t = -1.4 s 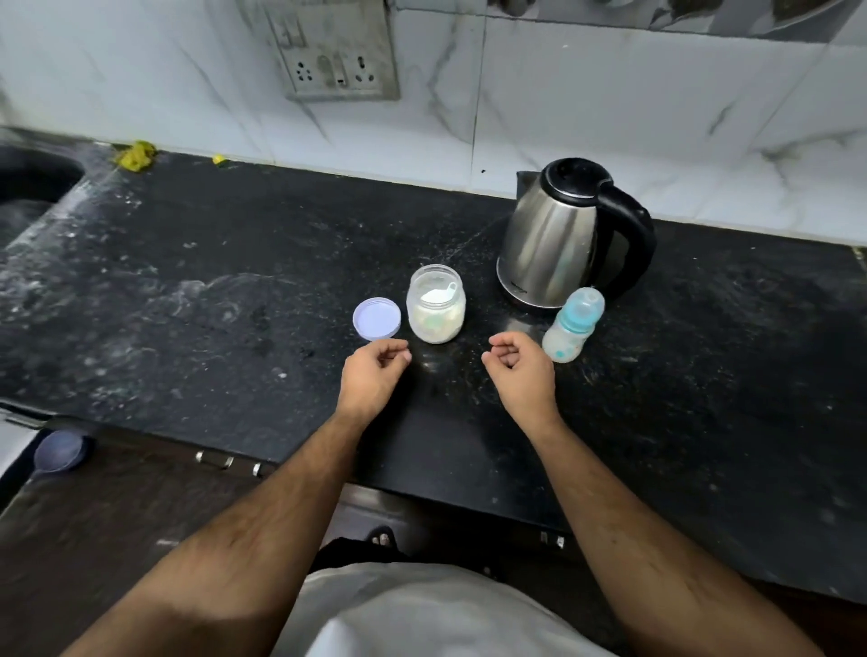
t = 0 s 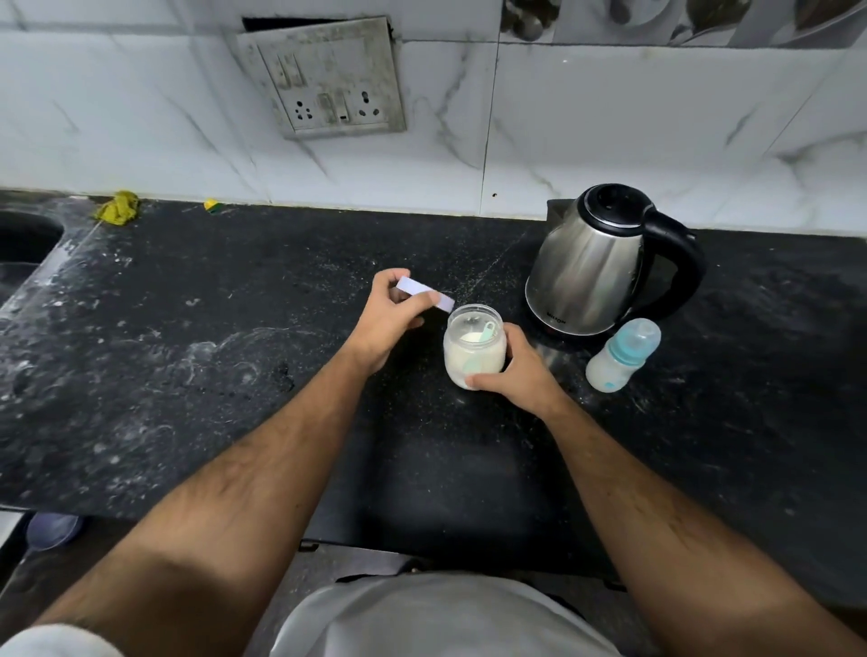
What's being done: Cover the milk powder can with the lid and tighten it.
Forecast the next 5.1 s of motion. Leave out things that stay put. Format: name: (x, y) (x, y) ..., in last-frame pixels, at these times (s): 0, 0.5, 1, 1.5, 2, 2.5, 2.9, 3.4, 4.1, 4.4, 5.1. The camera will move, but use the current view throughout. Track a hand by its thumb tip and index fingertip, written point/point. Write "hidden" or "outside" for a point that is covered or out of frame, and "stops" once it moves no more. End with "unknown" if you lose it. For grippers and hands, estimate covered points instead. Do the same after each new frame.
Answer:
clear milk powder jar: (474, 350) (469, 348) (472, 344) (477, 346) (489, 353) (493, 354) (485, 357) (486, 359) (484, 360) (483, 356) (489, 353)
round lavender lid: (425, 293) (459, 292) (464, 288) (474, 294) (485, 302) (492, 303) (483, 305) (482, 306) (482, 305) (484, 301) (489, 298)
left hand: (436, 296)/(413, 276) (465, 302)/(450, 277) (468, 294)/(460, 284) (469, 285)/(479, 295) (458, 297)/(461, 287) (462, 306)/(451, 283) (496, 307)/(468, 282) (500, 303)/(472, 277) (508, 313)/(482, 282) (511, 306)/(484, 278) (515, 302)/(489, 271)
right hand: (467, 381)/(487, 332) (468, 364)/(474, 332) (472, 372)/(472, 332) (478, 365)/(475, 332) (487, 375)/(487, 336) (488, 379)/(492, 336) (479, 384)/(485, 341) (475, 387)/(485, 340) (474, 386)/(486, 339) (478, 380)/(482, 337) (479, 391)/(486, 334)

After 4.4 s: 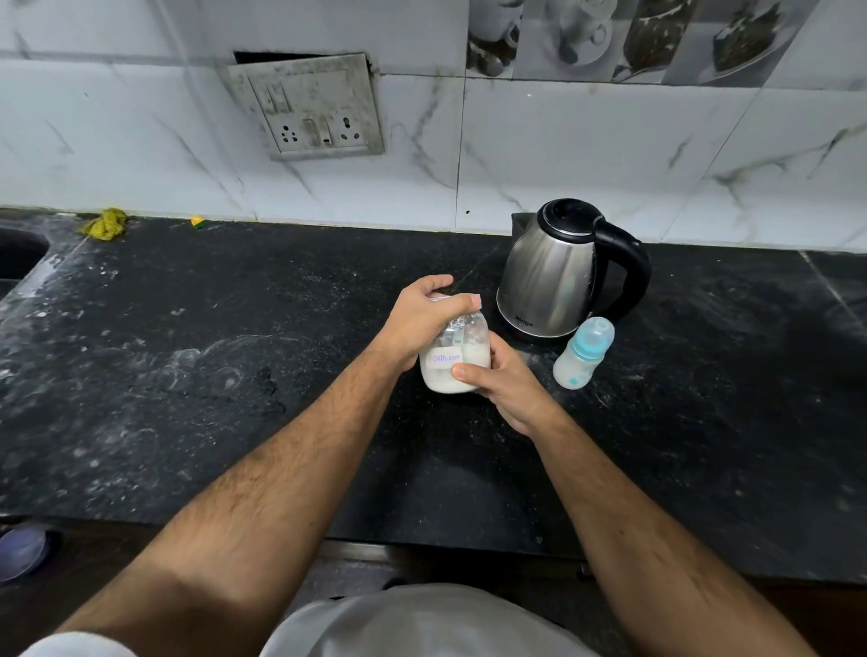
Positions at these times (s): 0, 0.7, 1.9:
clear milk powder jar: (454, 351) (459, 348) (478, 344)
round lavender lid: (454, 301) (458, 297) (483, 314)
left hand: (477, 304)/(454, 282) (480, 299)/(459, 275) (461, 326)/(476, 322)
right hand: (448, 372)/(454, 335) (449, 382)/(457, 332) (484, 369)/(490, 340)

